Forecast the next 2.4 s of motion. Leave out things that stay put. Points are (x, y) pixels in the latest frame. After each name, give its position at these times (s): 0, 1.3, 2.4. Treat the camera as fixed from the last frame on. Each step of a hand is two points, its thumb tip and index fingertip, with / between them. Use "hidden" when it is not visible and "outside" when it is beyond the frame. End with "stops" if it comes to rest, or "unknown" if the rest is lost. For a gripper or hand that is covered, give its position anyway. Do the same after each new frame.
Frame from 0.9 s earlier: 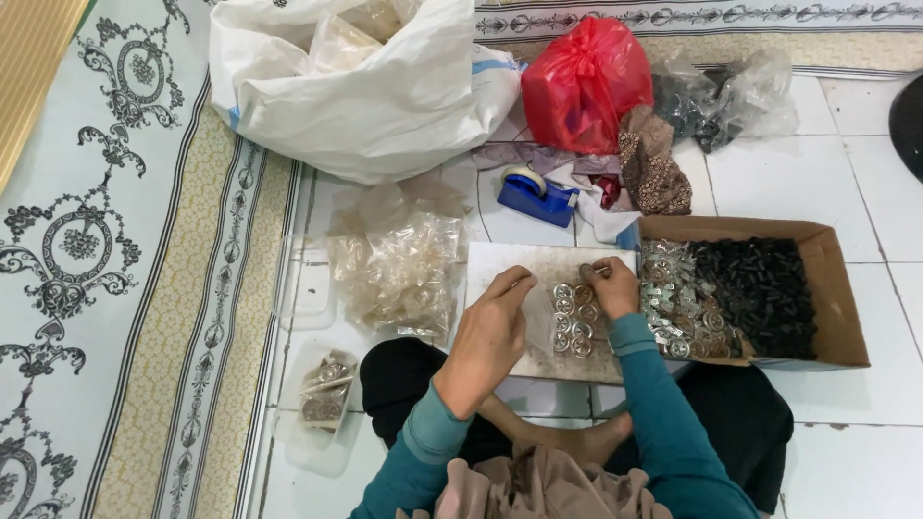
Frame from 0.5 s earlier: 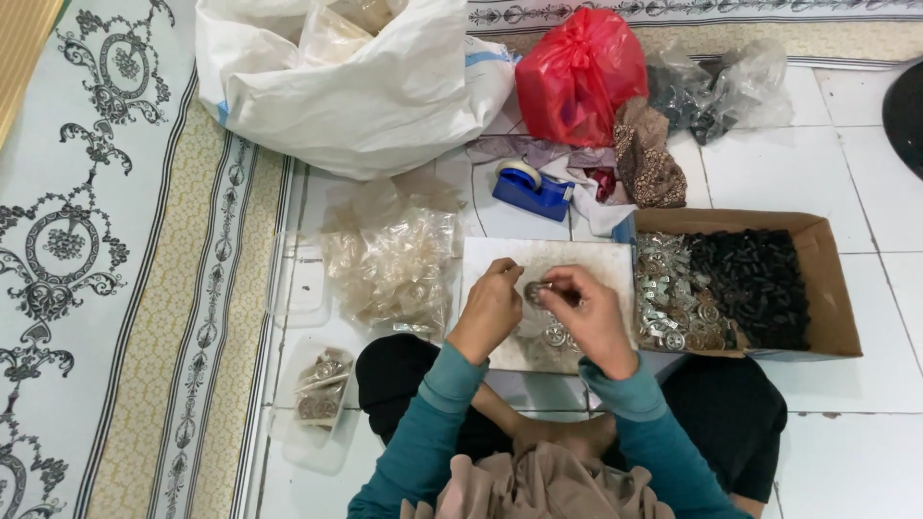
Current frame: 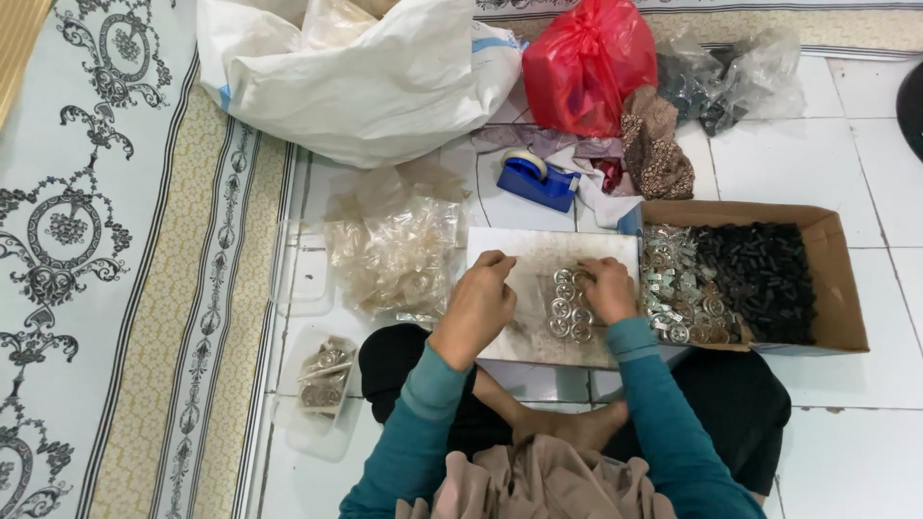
round silver metal buckle: (581, 275) (563, 272) (567, 292)
left hand: (503, 288)/(514, 262) (499, 287)/(505, 249) (509, 281)/(511, 240)
right hand: (586, 281)/(582, 263) (562, 274)/(570, 260) (567, 253)/(570, 238)

